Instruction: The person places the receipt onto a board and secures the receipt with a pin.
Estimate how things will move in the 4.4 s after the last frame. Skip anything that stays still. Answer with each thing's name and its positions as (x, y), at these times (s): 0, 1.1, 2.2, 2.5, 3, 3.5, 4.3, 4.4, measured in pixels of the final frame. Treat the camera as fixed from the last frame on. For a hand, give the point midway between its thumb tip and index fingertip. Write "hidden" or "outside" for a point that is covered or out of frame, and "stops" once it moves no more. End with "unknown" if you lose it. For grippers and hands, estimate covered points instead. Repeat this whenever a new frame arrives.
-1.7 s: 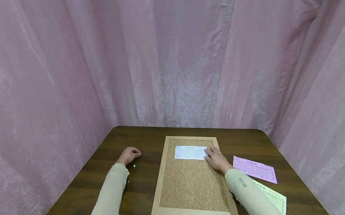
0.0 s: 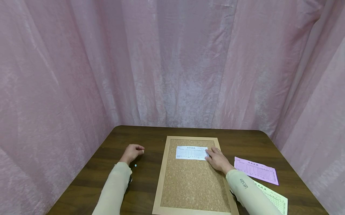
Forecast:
left hand: (143, 150) (143, 149) (143, 147) (145, 147) (145, 144) (148, 141) (154, 136) (154, 136)

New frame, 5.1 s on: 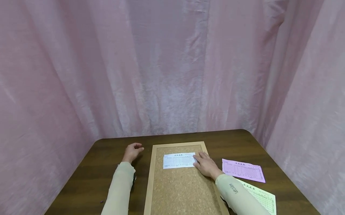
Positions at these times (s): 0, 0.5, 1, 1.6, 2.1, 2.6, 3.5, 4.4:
left hand: (141, 147) (141, 147) (141, 147) (142, 150) (141, 154) (142, 153) (142, 158) (140, 161)

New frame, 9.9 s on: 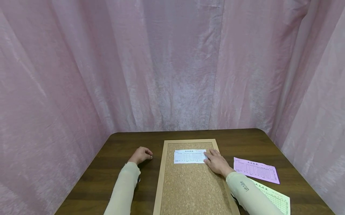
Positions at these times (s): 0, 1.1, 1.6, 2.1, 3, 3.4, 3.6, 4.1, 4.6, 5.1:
small dark push pin: hidden (160, 152) (165, 148) (172, 145) (184, 147) (186, 146) (188, 147) (190, 149) stops
left hand: (150, 157) (158, 152) (164, 149) (171, 147) (183, 148) (186, 148) (187, 148) (188, 150) (188, 151) (188, 152)

